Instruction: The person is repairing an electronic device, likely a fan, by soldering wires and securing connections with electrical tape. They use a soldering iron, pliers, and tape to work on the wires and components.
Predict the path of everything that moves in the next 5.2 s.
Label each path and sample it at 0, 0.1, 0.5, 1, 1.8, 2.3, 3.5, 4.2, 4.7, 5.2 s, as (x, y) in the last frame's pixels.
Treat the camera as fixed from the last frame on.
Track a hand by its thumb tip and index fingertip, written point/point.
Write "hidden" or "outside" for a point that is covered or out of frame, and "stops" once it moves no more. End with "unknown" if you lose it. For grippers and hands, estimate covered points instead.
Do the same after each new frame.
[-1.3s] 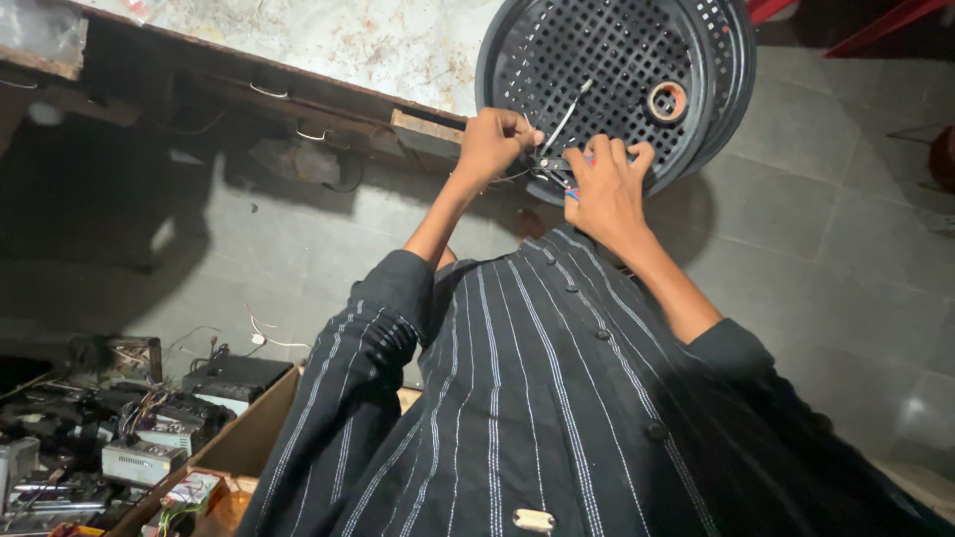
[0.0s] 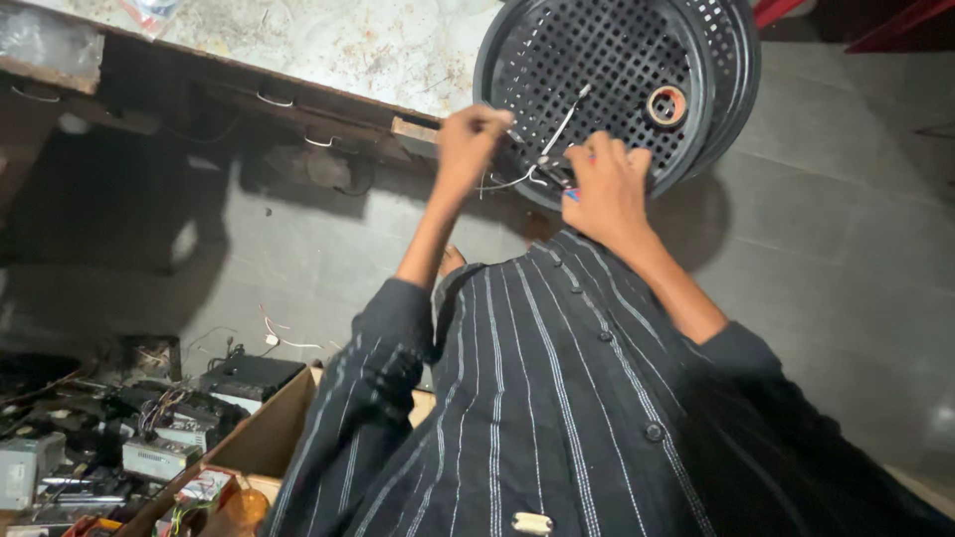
red and blue handled pliers: (563, 178) (594, 169) (638, 166) (661, 196) (662, 191) (652, 183) (649, 187) (641, 135) (600, 70) (612, 56)
white wire: (533, 169) (533, 169) (542, 151) (478, 187) (552, 134) (525, 178) (531, 167) (523, 179) (530, 170) (530, 161)
left hand: (505, 119)/(501, 123) (455, 116)/(447, 136) (536, 163)/(523, 149) (561, 122)/(553, 121) (544, 144)/(535, 145) (505, 176)/(499, 173) (528, 183)/(518, 170) (509, 182)/(485, 158) (520, 172)/(511, 162) (528, 168)/(513, 159)
right hand: (569, 195)/(570, 158) (596, 188)/(599, 150) (637, 184)/(645, 146) (656, 212)/(667, 176) (659, 209)/(670, 173) (648, 201)/(659, 166) (637, 202)/(662, 170) (631, 152)/(654, 108) (584, 90)/(597, 49) (546, 179)/(537, 164)

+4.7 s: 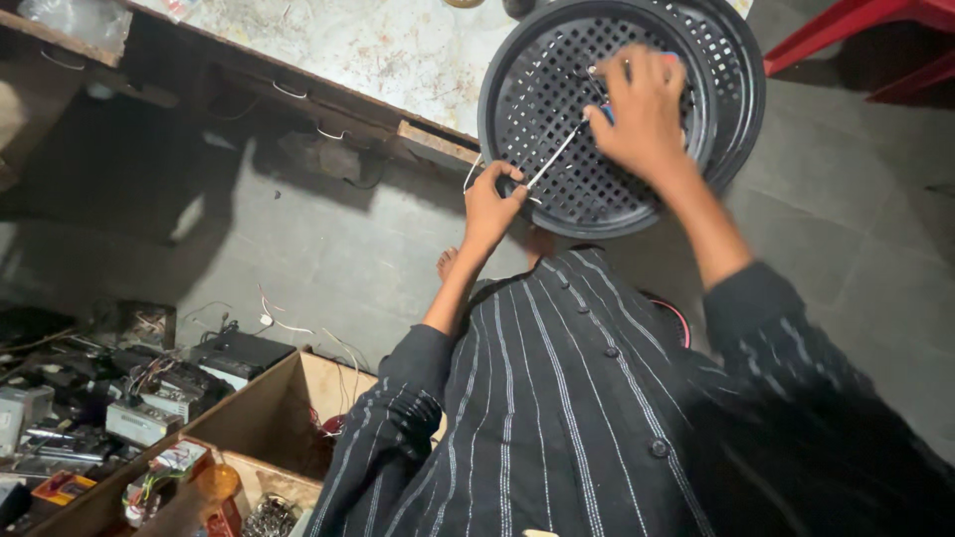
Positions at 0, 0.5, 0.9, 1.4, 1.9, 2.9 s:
white wire: (530, 186) (530, 179) (522, 171) (523, 174) (518, 176) (515, 173)
right hand: (589, 115)/(605, 78) (544, 198)/(535, 183) (545, 191)/(543, 177) (543, 195)/(541, 178) (537, 204)/(530, 183) (533, 198)/(521, 175)

